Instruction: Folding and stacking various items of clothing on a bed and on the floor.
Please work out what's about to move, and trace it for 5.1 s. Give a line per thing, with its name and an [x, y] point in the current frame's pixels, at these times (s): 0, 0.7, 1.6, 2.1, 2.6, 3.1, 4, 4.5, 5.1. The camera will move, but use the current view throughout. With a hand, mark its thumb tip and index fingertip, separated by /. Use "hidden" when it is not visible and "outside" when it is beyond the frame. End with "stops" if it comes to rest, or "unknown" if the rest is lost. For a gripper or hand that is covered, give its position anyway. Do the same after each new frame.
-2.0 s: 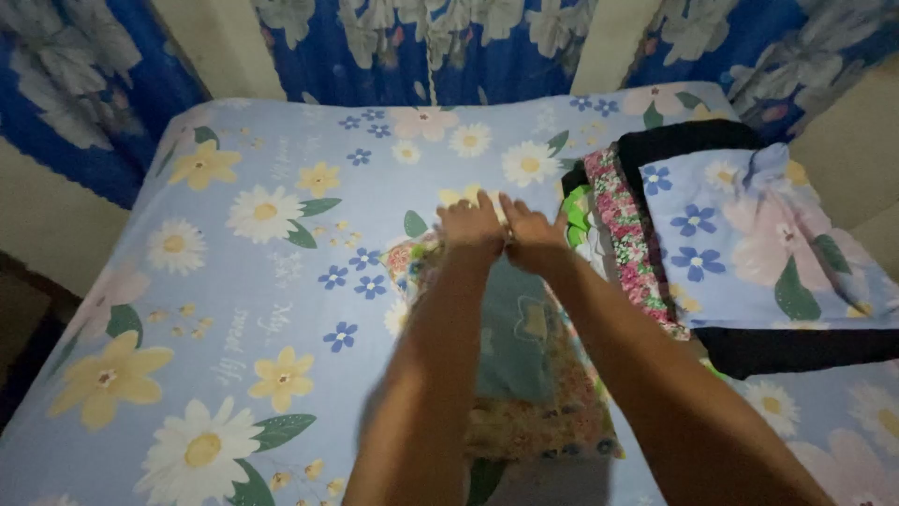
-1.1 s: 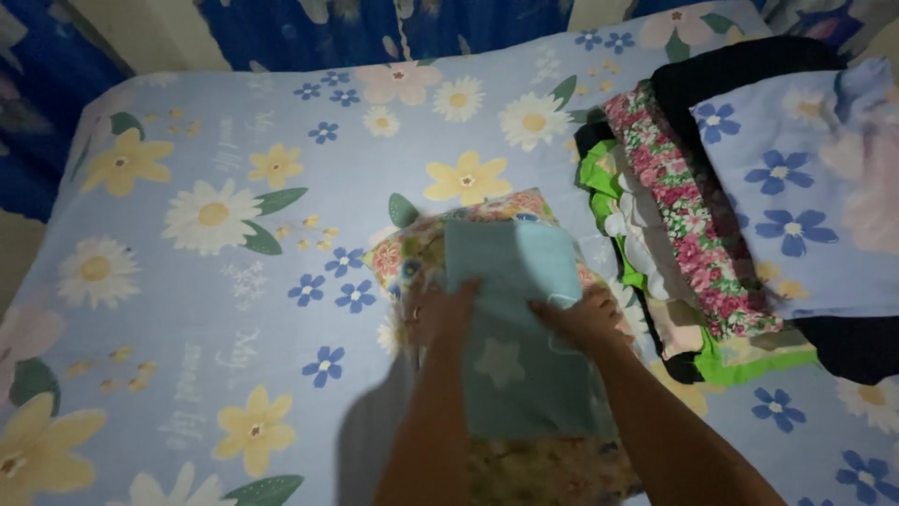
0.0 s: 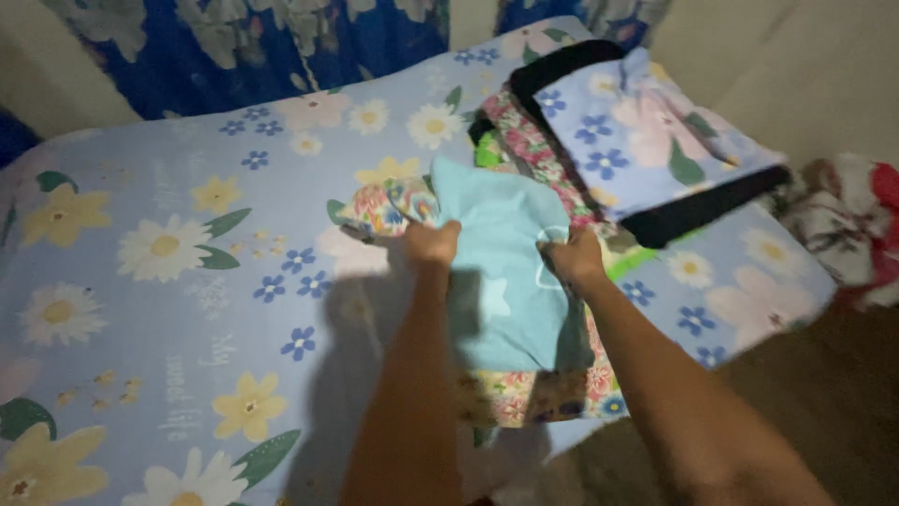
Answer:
folded light blue star cloth on multicolored floral cloth: [506, 281] [688, 341] outside hidden hidden hidden hidden hidden hidden
left hand: [454, 227]/[432, 233] [666, 219]/[625, 206] outside unknown
right hand: [542, 246]/[548, 246] [789, 295]/[799, 308] outside unknown

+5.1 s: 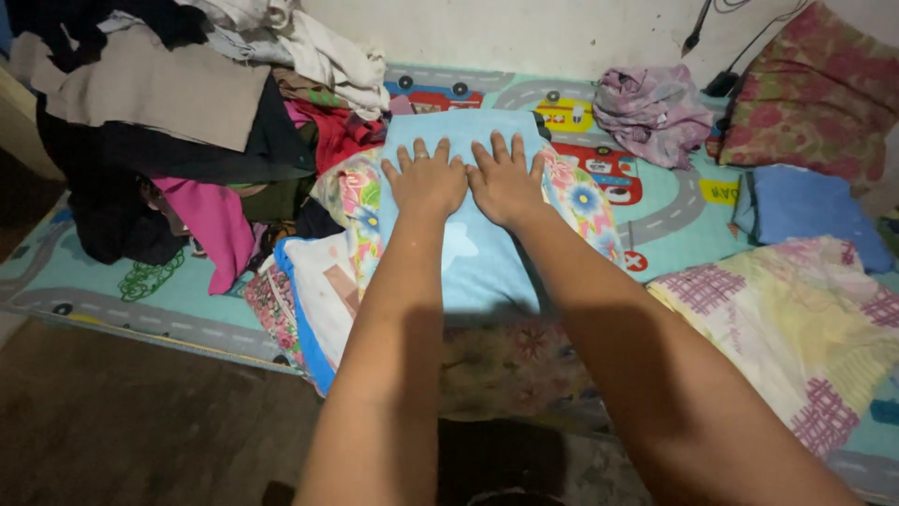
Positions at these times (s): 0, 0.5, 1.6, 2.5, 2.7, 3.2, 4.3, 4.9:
left hand: [457, 159]/[443, 139] [444, 146]/[432, 124] [424, 160]/[390, 132] [310, 225]/[255, 195] [252, 265]/[190, 244] outside unknown
right hand: [470, 172]/[476, 143] [457, 157]/[462, 127] [436, 167]/[422, 130] [323, 225]/[287, 183] [258, 271]/[220, 228] outside unknown

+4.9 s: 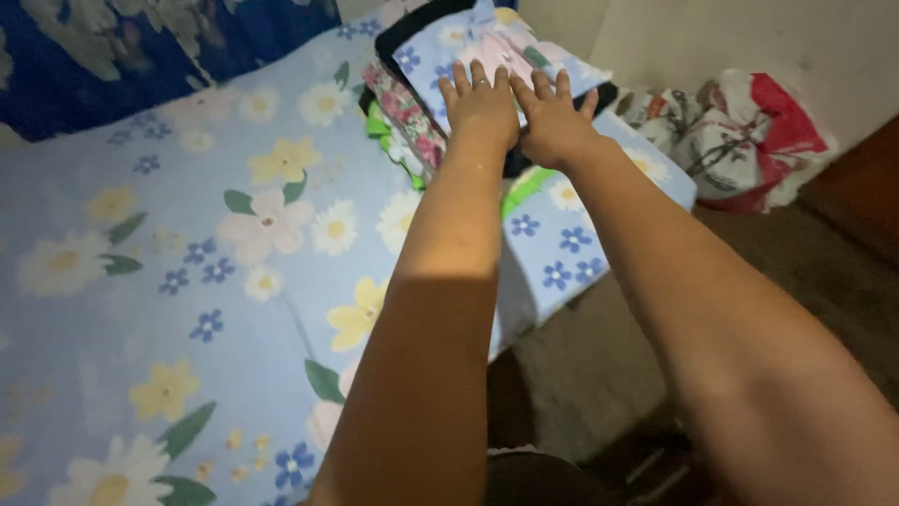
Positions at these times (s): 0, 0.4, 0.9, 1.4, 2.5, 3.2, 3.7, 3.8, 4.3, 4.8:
folded lavender flower-print cloth on black garment: [492, 59] [492, 59] [492, 59] [492, 59] [490, 94] [485, 92] [473, 95] [470, 93] [456, 93] [454, 125]
left hand: [502, 118]/[499, 64] [466, 83]/[455, 40] [472, 76]/[434, 66] [454, 73]/[416, 91] [435, 61]/[409, 97] [412, 44]/[396, 78] [375, 39]/[363, 70] [374, 39]/[364, 54] [363, 26]/[349, 20] [347, 57]/[330, 87]
right hand: [515, 141]/[511, 73] [487, 90]/[474, 42] [484, 86]/[486, 61] [488, 71]/[510, 56] [506, 69]/[543, 57] [493, 46]/[534, 36] [489, 22]/[508, 26] [482, 5]/[495, 12] [488, 37]/[520, 45] [474, 51]/[504, 51]

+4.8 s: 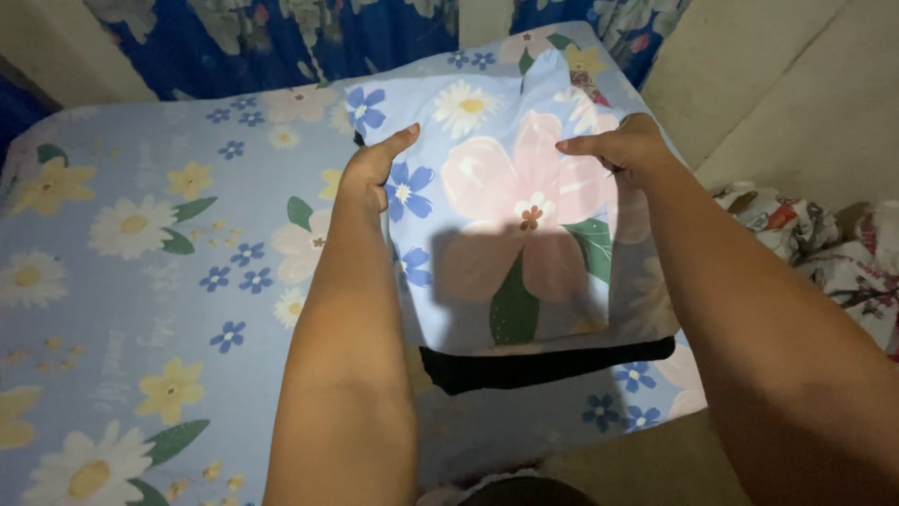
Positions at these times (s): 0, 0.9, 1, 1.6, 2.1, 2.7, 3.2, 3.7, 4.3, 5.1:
folded lavender flower-print cloth on black garment: [517, 225] [474, 255] [473, 257] [472, 249] [472, 240] [502, 241] [568, 262] [633, 306] [806, 472] outside
left hand: [420, 129]/[398, 148] [373, 164]/[363, 164] [371, 166]/[363, 161] [382, 136]/[378, 134] [407, 120]/[397, 111] [441, 115]/[435, 104] [529, 116]/[520, 111] [594, 151]/[578, 144] [846, 265]/[823, 243] outside
right hand: [564, 147]/[600, 150] [529, 170]/[565, 175] [526, 171]/[561, 174] [542, 173]/[588, 155] [537, 175]/[604, 185] [585, 190]/[628, 210] [676, 224]/[704, 242] [769, 272]/[815, 272] outside unknown

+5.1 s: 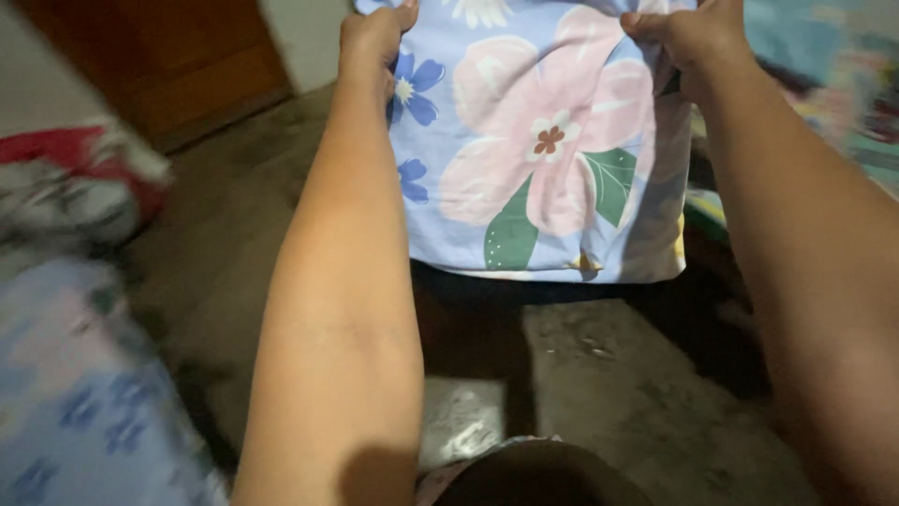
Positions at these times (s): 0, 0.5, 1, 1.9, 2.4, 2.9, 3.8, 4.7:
folded lavender flower-print cloth on black garment: [537, 138] [691, 88] [842, 39] [806, 94] [823, 77] [851, 53] [819, 69] [819, 69]

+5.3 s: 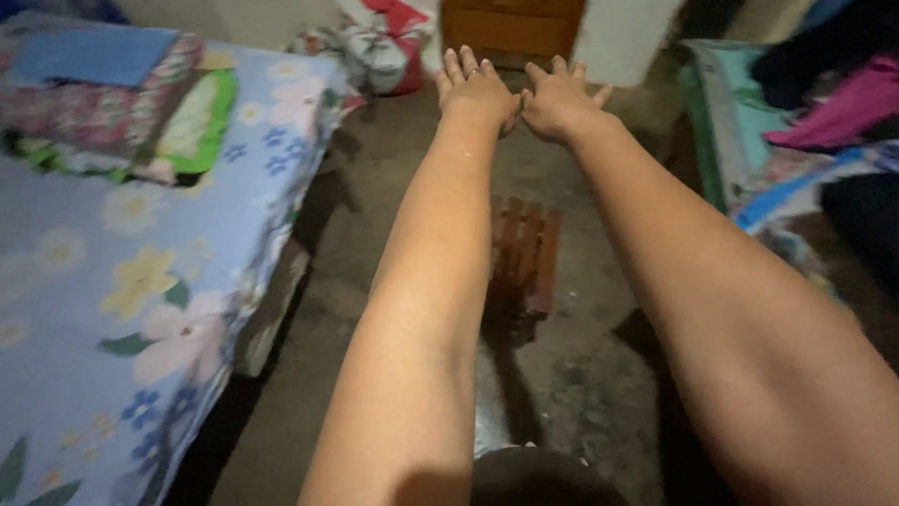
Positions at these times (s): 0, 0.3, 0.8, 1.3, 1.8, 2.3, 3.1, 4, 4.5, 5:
folded plain blue cloth on pink floral cloth: [91, 73] [91, 73] [91, 73] [91, 73] [91, 73] [91, 73] [91, 73] [91, 73] [117, 63] [112, 47]
left hand: [515, 96]/[483, 55] [386, 99]/[359, 57] [217, 118]/[176, 84] [171, 96]/[118, 67] [122, 77]/[79, 51] [92, 45]/[68, 25] [118, 72]/[87, 79] [117, 110]/[93, 139] [115, 115]/[103, 162] [98, 104]/[91, 121]
right hand: [527, 94]/[533, 63] [394, 94]/[397, 63] [225, 111]/[225, 93] [174, 85]/[166, 65] [122, 68]/[112, 52] [92, 39]/[87, 21] [154, 83]/[143, 80] [146, 74]/[169, 49] [156, 74]/[198, 55] [156, 46]/[193, 36]

